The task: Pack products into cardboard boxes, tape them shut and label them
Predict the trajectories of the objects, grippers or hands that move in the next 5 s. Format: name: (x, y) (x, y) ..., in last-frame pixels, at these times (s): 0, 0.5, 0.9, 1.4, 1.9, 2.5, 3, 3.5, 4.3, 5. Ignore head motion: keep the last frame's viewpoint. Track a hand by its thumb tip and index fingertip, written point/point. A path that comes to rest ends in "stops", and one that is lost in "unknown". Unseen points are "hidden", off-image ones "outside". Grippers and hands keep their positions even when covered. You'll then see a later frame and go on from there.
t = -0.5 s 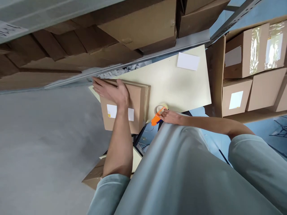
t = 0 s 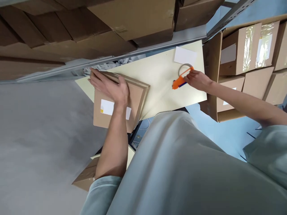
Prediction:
taped cardboard box with white label: (120, 103) (106, 110) (117, 102) (117, 101) (116, 102) (125, 102) (125, 102) (119, 97) stops
orange and blue tape dispenser: (182, 78) (155, 99) (174, 100) (161, 73) (154, 77) hidden hidden hidden hidden hidden
left hand: (122, 83)/(91, 69) (142, 99)/(132, 88) (150, 105)/(153, 99) (152, 106)/(155, 98) (150, 108)/(155, 98) unknown
right hand: (189, 79)/(184, 78) (162, 98)/(154, 96) (181, 100)/(175, 99) (163, 81)/(163, 75) (149, 89)/(149, 84) unknown

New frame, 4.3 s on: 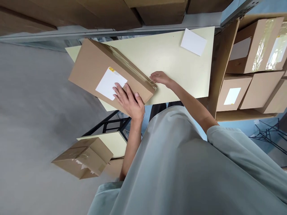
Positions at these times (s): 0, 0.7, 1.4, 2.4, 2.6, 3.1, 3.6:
taped cardboard box with white label: (111, 78) (111, 78) (114, 79) (118, 72) (130, 75) (141, 84) (141, 83)
left hand: (137, 92)/(126, 83) (137, 93)/(126, 84) (137, 91)/(127, 82) (18, 45)/(55, 52) (92, 84)/(98, 84) (104, 87)/(114, 82) (98, 87)/(123, 87)
right hand: (147, 77)/(150, 77) (151, 76)/(150, 69) (148, 73)/(147, 77) (152, 88)/(151, 81) (156, 80)/(163, 75) (154, 80)/(169, 74) (159, 84)/(159, 80)

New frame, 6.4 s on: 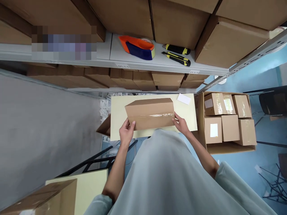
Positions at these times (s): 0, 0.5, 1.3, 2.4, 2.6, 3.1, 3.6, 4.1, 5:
white label with yellow corner: (184, 99) (184, 99) (184, 99) (184, 99) (184, 100) (187, 98) (179, 100) (179, 100) (150, 117)
left hand: (135, 121)/(132, 116) (129, 116)/(137, 115) (140, 110)/(132, 108) (183, 104)/(183, 101) (183, 105)/(183, 102) (183, 103)/(181, 98) (177, 99)/(177, 99) (176, 103)/(177, 101) (138, 121)/(146, 123)
right hand: (172, 119)/(172, 111) (170, 119)/(172, 107) (172, 104)/(171, 108) (189, 103)/(185, 103) (189, 103)/(186, 104) (188, 102)/(186, 100) (180, 103)/(177, 98) (178, 102)/(177, 98) (149, 119)/(158, 124)

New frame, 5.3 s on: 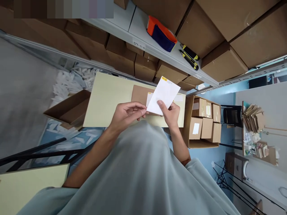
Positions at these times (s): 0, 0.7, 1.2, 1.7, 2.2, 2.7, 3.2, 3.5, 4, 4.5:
white label with yellow corner: (163, 96) (115, 103) (91, 93) (131, 99) (141, 100) (148, 99) (156, 102) (160, 108) (157, 105) (152, 102)
left hand: (148, 111)/(146, 111) (121, 104)/(120, 105) (105, 102)/(107, 106) unknown
right hand: (157, 99)/(162, 110) (131, 94)/(138, 95) (101, 98)/(111, 104) (145, 106)/(147, 111) (150, 105)/(151, 111) (142, 113)/(141, 115) (161, 106)/(160, 107) (162, 109)/(163, 112) (161, 107)/(161, 109) (157, 104)/(156, 105)

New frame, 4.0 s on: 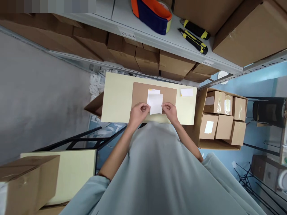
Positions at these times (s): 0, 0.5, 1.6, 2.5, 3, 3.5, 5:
white label with yellow corner: (156, 103) (153, 100) (153, 98) (154, 99) (153, 99) (153, 99) (157, 97)
left hand: (148, 107)/(149, 108) (146, 102)/(147, 104) (146, 101)/(147, 103) (151, 97)/(153, 90) (151, 102)/(152, 91) (151, 101)/(152, 92) unknown
right hand: (161, 105)/(162, 107) (159, 100)/(158, 102) (159, 99)/(158, 101) (155, 97)/(155, 91) (151, 104)/(153, 93) (154, 100)/(155, 92) (171, 114)/(174, 107)

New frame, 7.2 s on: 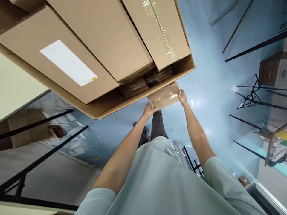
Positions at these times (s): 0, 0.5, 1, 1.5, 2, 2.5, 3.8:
taped cardboard box with white label: (164, 97) (157, 101) hidden hidden hidden hidden hidden
right hand: (176, 91)/(179, 89) (151, 106)/(155, 104) outside outside outside outside (144, 163)/(142, 162)

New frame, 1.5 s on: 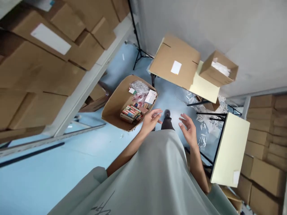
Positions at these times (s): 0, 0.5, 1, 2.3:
left hand: (162, 114)/(161, 110) (147, 98)/(146, 99) (128, 101)/(131, 103) (126, 96)/(127, 97)
right hand: (178, 123)/(181, 115) (150, 100)/(149, 96) (137, 96)/(137, 95) (122, 91)/(125, 89)

